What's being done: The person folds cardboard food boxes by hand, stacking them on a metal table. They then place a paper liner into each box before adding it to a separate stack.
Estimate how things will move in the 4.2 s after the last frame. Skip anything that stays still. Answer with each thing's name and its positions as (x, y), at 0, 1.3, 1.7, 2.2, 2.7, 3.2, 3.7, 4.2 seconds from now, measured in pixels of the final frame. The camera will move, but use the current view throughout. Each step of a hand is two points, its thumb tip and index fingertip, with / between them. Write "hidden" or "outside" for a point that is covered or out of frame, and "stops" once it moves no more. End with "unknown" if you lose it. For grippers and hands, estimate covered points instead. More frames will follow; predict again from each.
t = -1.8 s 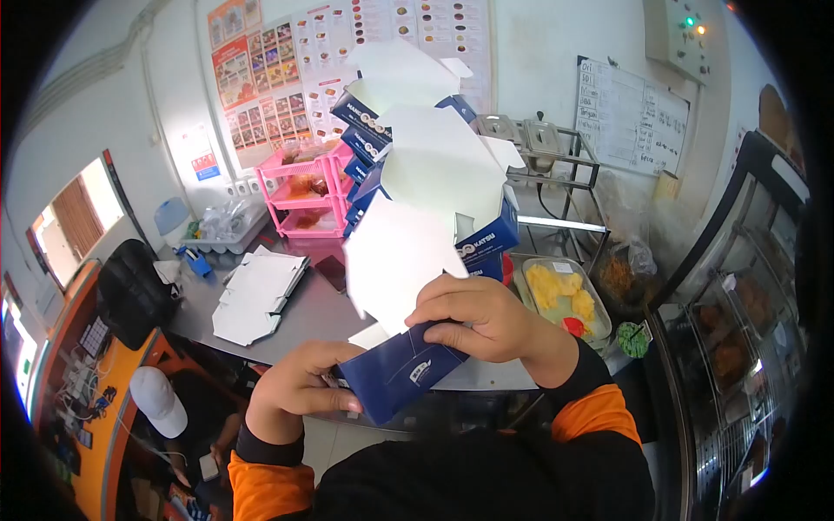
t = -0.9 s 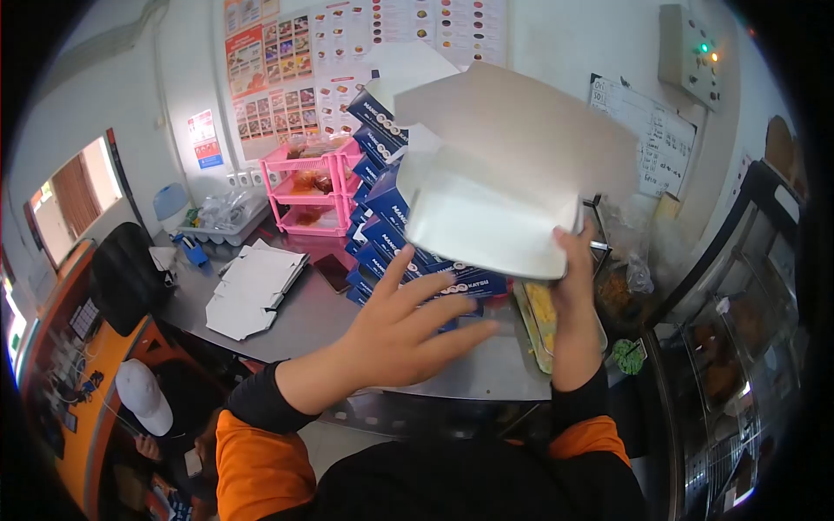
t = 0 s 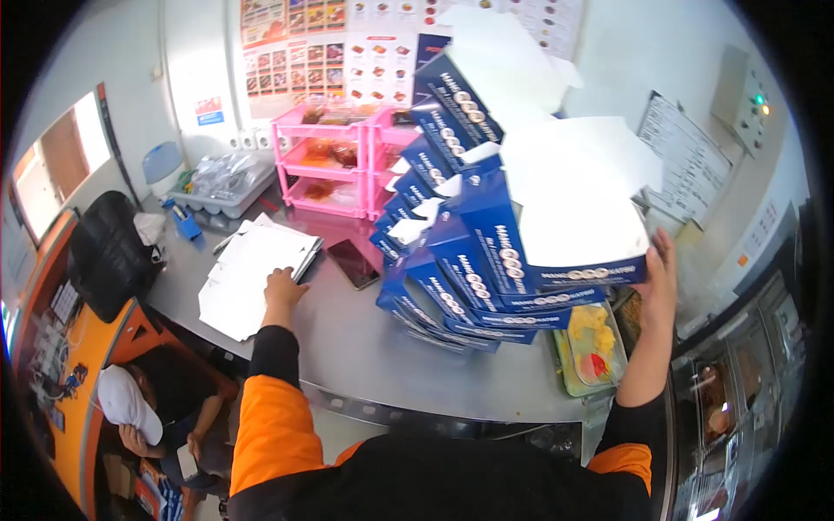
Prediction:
blue and white cardboard food box: (253, 274) (257, 268) (272, 271) (288, 269) (302, 418) (478, 482) (490, 460) (294, 407)
left hand: (306, 286)/(290, 271) (270, 261)/(268, 262) (242, 227)/(241, 223) (256, 331)/(271, 289) (274, 433)/(298, 381) (460, 505)/(478, 488) (365, 485)/(427, 453) (251, 510)/(227, 476)
right hand: (653, 246)/(653, 228) (640, 263)/(655, 247) (658, 288)/(677, 281) (344, 410)/(347, 394) (397, 477)/(404, 470) (482, 473)/(445, 448) (544, 405)/(522, 392) (442, 454)/(434, 424)

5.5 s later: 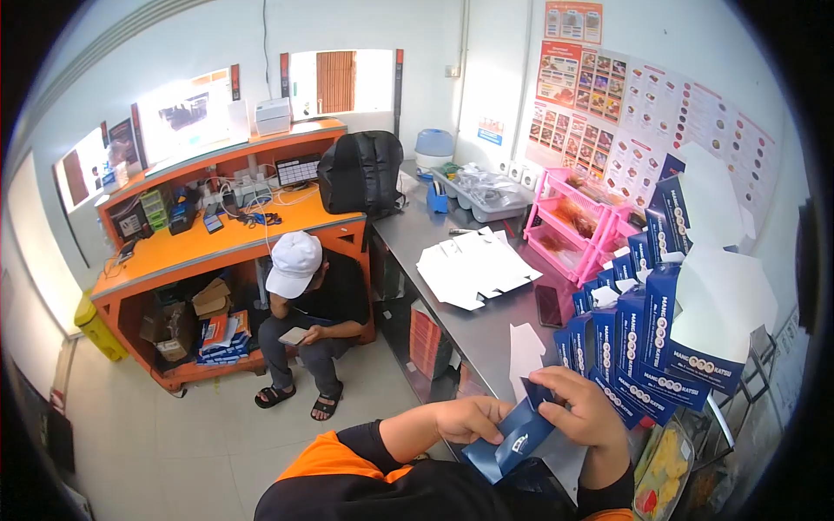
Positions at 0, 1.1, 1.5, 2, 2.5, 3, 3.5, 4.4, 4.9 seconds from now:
blue and white cardboard food box: (519, 430) (519, 462) (525, 358) (517, 323) (522, 340) (527, 337) (536, 309) stops
blue and white cardboard food box: (476, 267) (476, 267) (476, 267) (476, 267) (476, 267) (477, 259) (443, 225) (433, 305) (438, 345)
left hand: (493, 444)/(527, 435) (498, 454)/(535, 456) (494, 394)/(505, 380) (531, 364)/(540, 353) (497, 271)/(495, 260) (495, 266)/(493, 267) (430, 218)/(420, 224) (440, 296)/(449, 291) (438, 369)/(453, 357)
right hand: (541, 408)/(536, 379) (538, 463)/(527, 438) (546, 437)/(579, 395) (551, 458)/(565, 444) (532, 420)/(545, 413) (506, 370)/(507, 365) (483, 288)/(496, 267) (477, 335)/(484, 329) (472, 373)/(478, 368)

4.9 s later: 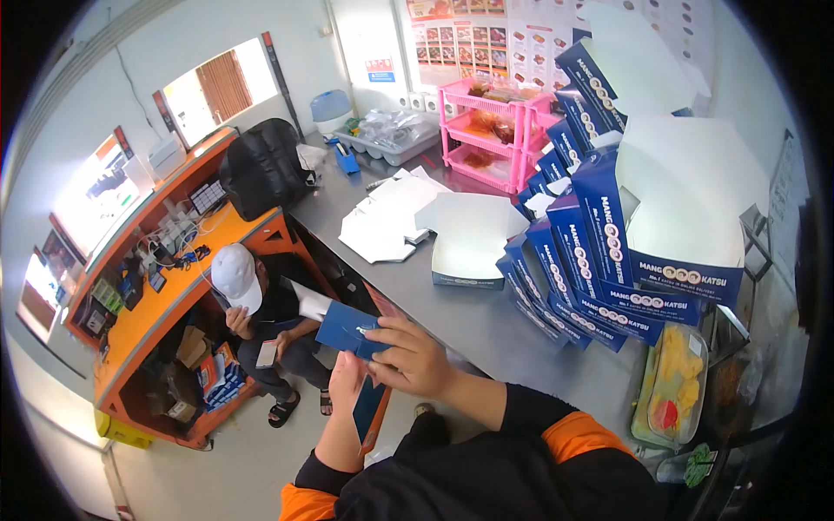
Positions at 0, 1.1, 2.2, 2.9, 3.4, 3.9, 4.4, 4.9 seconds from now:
blue and white cardboard food box: (345, 336) (400, 294) (371, 360) (418, 455) (425, 371) (469, 342) (449, 264) (421, 256)
left hand: (346, 366)/(361, 346) (272, 357)/(338, 325) (392, 371)/(398, 339) (406, 463)/(451, 431) (397, 383)/(412, 372) (388, 257)/(399, 258) (394, 261)/(401, 245) (391, 253)/(394, 248)
right hand: (376, 364)/(379, 357) (503, 234)/(497, 222) (404, 406)/(400, 359) (442, 458)/(407, 429) (457, 413)/(460, 377) (510, 371)/(533, 332) (473, 294)/(499, 275) (440, 290)/(464, 273)

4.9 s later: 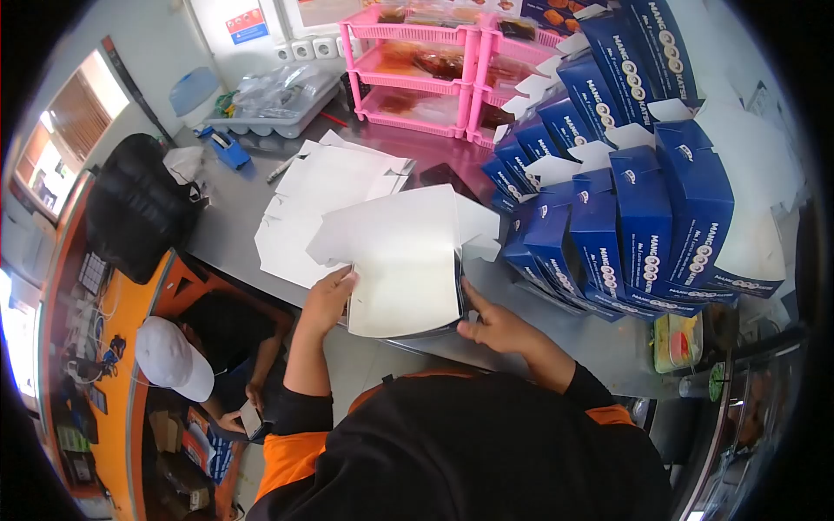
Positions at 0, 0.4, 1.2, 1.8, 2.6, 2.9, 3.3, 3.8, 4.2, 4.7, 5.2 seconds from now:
blue and white cardboard food box: (753, 228) (753, 228) (753, 228) (753, 228) (753, 228) (753, 228) (731, 223) (759, 212) (716, 295) (448, 281) (415, 306)
blue and white cardboard food box: (404, 280) (404, 282) (406, 283) (411, 283) (421, 284) (426, 284) (443, 298) (443, 298) (443, 298) hidden hidden
left hand: (355, 286)/(352, 271) (343, 291)/(346, 260) (346, 289)/(346, 257) (355, 282)/(349, 256) (360, 273)/(359, 267) (364, 273)/(362, 269) (369, 273)/(356, 261) (363, 310)/(366, 270) (372, 327)/(367, 287) (374, 326)/(363, 302) (368, 319)/(363, 310)
right hand: (457, 326)/(467, 282) (455, 339)/(462, 297) (449, 342)/(456, 321) (454, 340)/(466, 307) (456, 323)/(463, 292) (540, 336)/(557, 290) (787, 259)/(781, 251) unknown

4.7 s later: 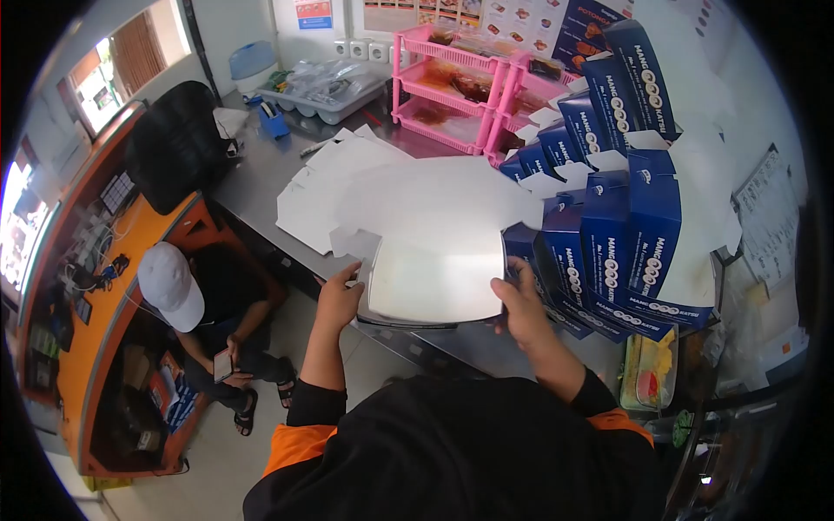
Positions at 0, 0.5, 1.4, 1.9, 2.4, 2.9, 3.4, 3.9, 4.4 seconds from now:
blue and white cardboard food box: (434, 260) (401, 276) (399, 281) (409, 280) (402, 281) (429, 279) (429, 279) hidden hidden
blue and white cardboard food box: (671, 234) (671, 234) (671, 234) (671, 234) (671, 234) (671, 234) (680, 202) (468, 259) (413, 257)
left hand: (361, 285)/(357, 264) (358, 273)/(356, 268) (336, 283)/(347, 250) (358, 264)/(354, 256) (356, 265)/(351, 268) (361, 276)/(353, 259) (407, 277)/(391, 230) (390, 285)/(369, 221) (335, 259)/(348, 273)
right hand: (493, 282)/(502, 263) (452, 317)/(458, 287) (441, 337)/(449, 319) (450, 314)/(464, 281) (439, 315)/(452, 279) (668, 358)/(696, 309) (657, 271)/(658, 262) (558, 318)/(588, 241) (459, 280)/(474, 267)

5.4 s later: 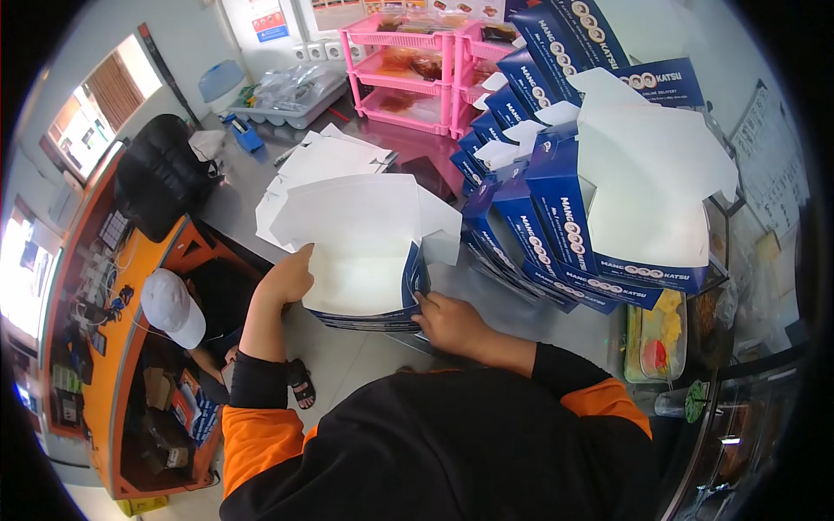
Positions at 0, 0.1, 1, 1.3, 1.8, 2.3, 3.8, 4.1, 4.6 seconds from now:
blue and white cardboard food box: (365, 264) (364, 264) (369, 275) (383, 274) (383, 274) (383, 274) hidden hidden hidden
blue and white cardboard food box: (632, 219) (632, 219) (632, 219) (632, 219) (659, 221) (574, 232) (371, 277) stops
left hand: (303, 273)/(310, 244) (302, 272)/(309, 244) (319, 266)/(317, 256) (315, 274)/(312, 252) (331, 284)/(332, 254) (331, 281)/(333, 256) (318, 289)/(320, 270) (308, 280)/(321, 251) (309, 275)/(314, 243)
right hand: (415, 320)/(418, 298) (414, 323)/(418, 301) (415, 308)/(417, 270) (722, 299)/(735, 284) (723, 254)/(706, 238) (659, 300)/(634, 239) (413, 335)/(430, 275) (418, 338)/(432, 289) (414, 342)/(418, 317)

